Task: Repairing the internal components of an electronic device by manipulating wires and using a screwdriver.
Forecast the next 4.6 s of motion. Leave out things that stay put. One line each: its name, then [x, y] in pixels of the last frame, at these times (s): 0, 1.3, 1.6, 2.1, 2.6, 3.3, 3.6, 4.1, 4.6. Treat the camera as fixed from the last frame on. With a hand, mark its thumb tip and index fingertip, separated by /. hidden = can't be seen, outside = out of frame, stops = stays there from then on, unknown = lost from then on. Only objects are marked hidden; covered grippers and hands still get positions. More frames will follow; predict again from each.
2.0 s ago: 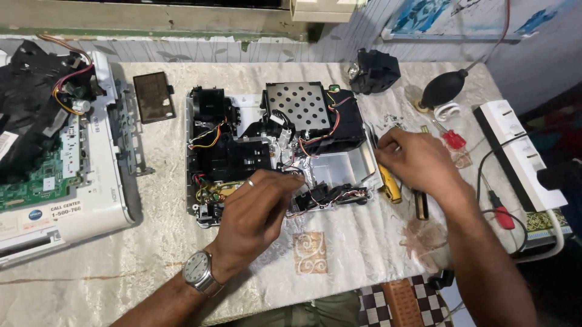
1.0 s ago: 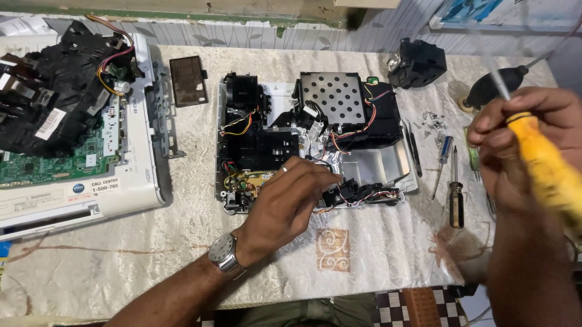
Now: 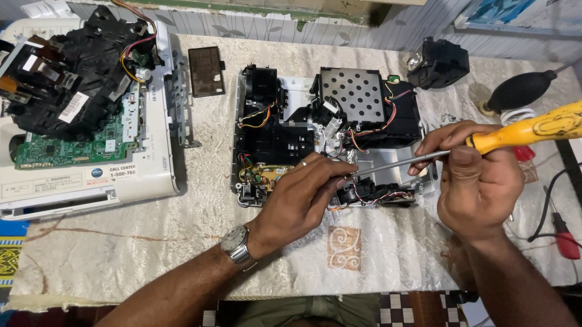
yellow-handled screwdriver: [496, 141] [500, 159] [489, 161] [472, 178] [468, 178] [457, 172] stops
left hand: [342, 183]/[353, 169] [347, 201]/[366, 177] [342, 203]/[366, 175] [351, 221]/[377, 195] [355, 222]/[381, 202] [344, 201]/[374, 186] [345, 201]/[374, 188] [338, 204]/[373, 192] [344, 203]/[373, 190]
right hand: [462, 147]/[450, 144] [438, 170]/[437, 173] [429, 178]/[432, 174] [413, 190]/[414, 189] [409, 190]/[407, 195] [407, 190]/[400, 185] [412, 192]/[405, 178] [415, 192]/[403, 170] [417, 191]/[406, 181]

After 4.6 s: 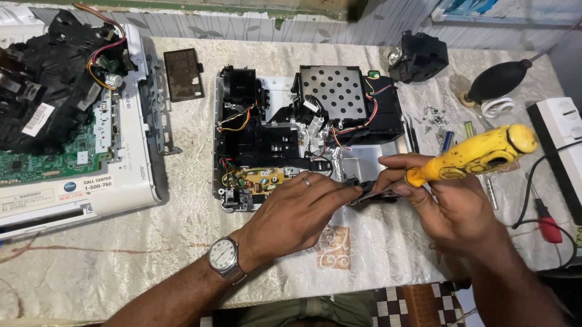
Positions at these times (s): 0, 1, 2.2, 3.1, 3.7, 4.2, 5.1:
yellow-handled screwdriver: [441, 167] [457, 186] [490, 207] [490, 212] [486, 213] [487, 206] [466, 186]
left hand: [329, 203]/[357, 188] [334, 214]/[357, 195] [345, 203]/[348, 180] [342, 201]/[342, 195] [342, 201]/[341, 196] [347, 206]/[346, 195] [339, 216]/[360, 196]
right hand: [401, 187]/[390, 178] [409, 193]/[399, 170] [446, 201]/[449, 184] [445, 210]/[448, 186] [438, 213]/[437, 186] [437, 203]/[447, 183] [412, 191]/[417, 175]

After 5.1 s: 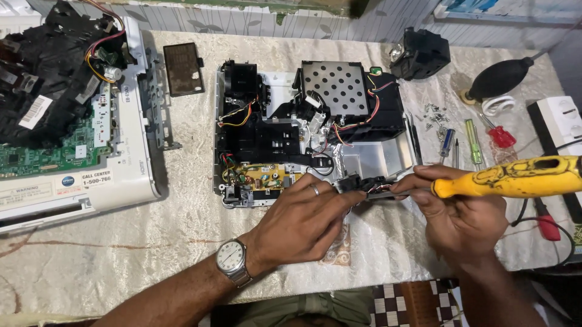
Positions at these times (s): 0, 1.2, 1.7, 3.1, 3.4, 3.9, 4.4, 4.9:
yellow-handled screwdriver: [468, 185] [444, 181] [432, 163] [443, 186] [422, 177] [426, 174] [412, 188] [403, 194]
left hand: [340, 214]/[362, 194] [335, 207]/[354, 189] [340, 195]/[351, 174] [358, 201]/[361, 181] [352, 194]/[360, 179] [350, 195]/[358, 182] [352, 195]/[360, 182] [354, 195]/[363, 175]
right hand: [414, 189]/[419, 174] [429, 172]/[440, 177] [379, 198]/[377, 186] [430, 208]/[456, 158] [420, 198]/[438, 141] [403, 194]/[475, 144] [413, 214]/[431, 159] [404, 216]/[410, 180]

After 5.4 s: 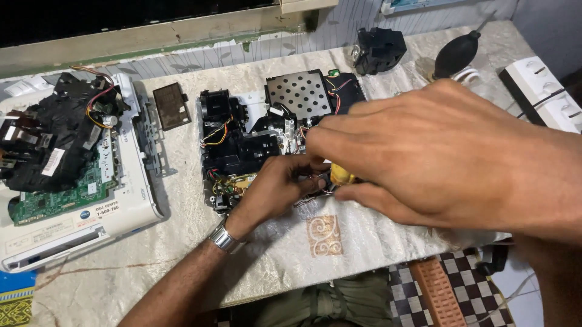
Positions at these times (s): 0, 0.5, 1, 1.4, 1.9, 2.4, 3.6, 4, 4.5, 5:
yellow-handled screwdriver: [339, 174] [348, 141] [544, 49] [492, 70] [486, 67] [475, 69] [446, 106] [414, 115] [419, 120] [421, 120]
left hand: [324, 184]/[329, 170] [325, 183]/[328, 173] [326, 184]/[332, 169] [325, 179]/[325, 165] [327, 175]/[326, 159] [329, 175]/[328, 156] [309, 163]/[302, 137] [306, 160]/[303, 146] [308, 160]/[309, 152] [313, 167]/[314, 158]
right hand: [339, 197]/[349, 160] [324, 168]/[356, 130] [561, 24]/outside [516, 43]/[548, 33] [511, 47]/[543, 37] [498, 51]/[529, 40] [495, 88]/[472, 89] [467, 82]/[437, 97] [462, 104]/[478, 67] [444, 110]/[473, 63]

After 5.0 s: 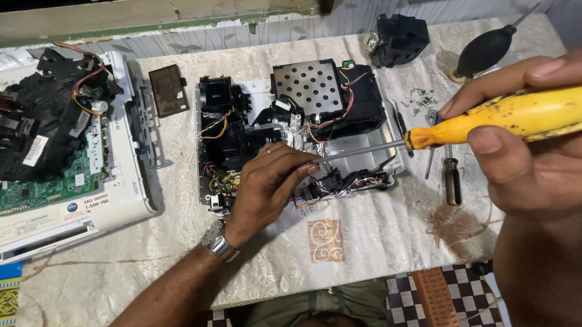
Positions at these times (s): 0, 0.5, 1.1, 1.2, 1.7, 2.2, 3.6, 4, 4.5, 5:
yellow-handled screwdriver: [446, 133] [458, 139] [437, 124] [434, 122] [447, 111] [536, 95] [424, 133] [418, 135] [437, 123] [410, 134]
left hand: [316, 171]/[318, 160] [326, 180]/[328, 166] [321, 181]/[329, 172] [322, 182]/[330, 172] [329, 184]/[329, 147] [353, 200]/[367, 176] [361, 197]/[371, 175] [381, 191]/[384, 182] [384, 185]/[388, 182] [396, 176]/[399, 150]
right hand: [476, 124]/[519, 70] [438, 151]/[518, 67] [365, 162]/[351, 155] [366, 165]/[350, 154] [378, 140]/[377, 136] [449, 135]/[449, 122] [393, 171]/[401, 156] [387, 166]/[399, 158] [399, 157]/[395, 156] [386, 171]/[407, 174]

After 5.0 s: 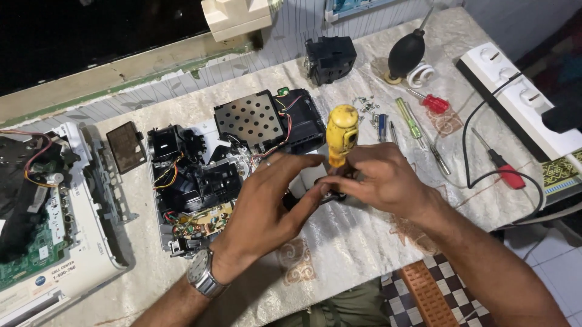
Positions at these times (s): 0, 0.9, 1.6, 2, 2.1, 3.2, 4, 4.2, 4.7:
yellow-handled screwdriver: [339, 147] [364, 146] [361, 147] [346, 131] [342, 137] [399, 77] [425, 101] [422, 104] [427, 103]
left hand: [326, 191]/[325, 167] [328, 198]/[330, 183] [314, 202]/[316, 197] [314, 203]/[314, 200] [315, 202]/[316, 195] [314, 202]/[311, 203] [302, 161]/[292, 131] [301, 159]/[297, 140] [293, 153]/[293, 143]
right hand: [326, 185]/[345, 185] [323, 163]/[361, 128] [356, 159]/[382, 117] [322, 155]/[372, 102] [321, 173]/[368, 115] [401, 55]/[428, 50] [452, 67]/[470, 60] [448, 68]/[460, 66] [456, 66]/[448, 80]

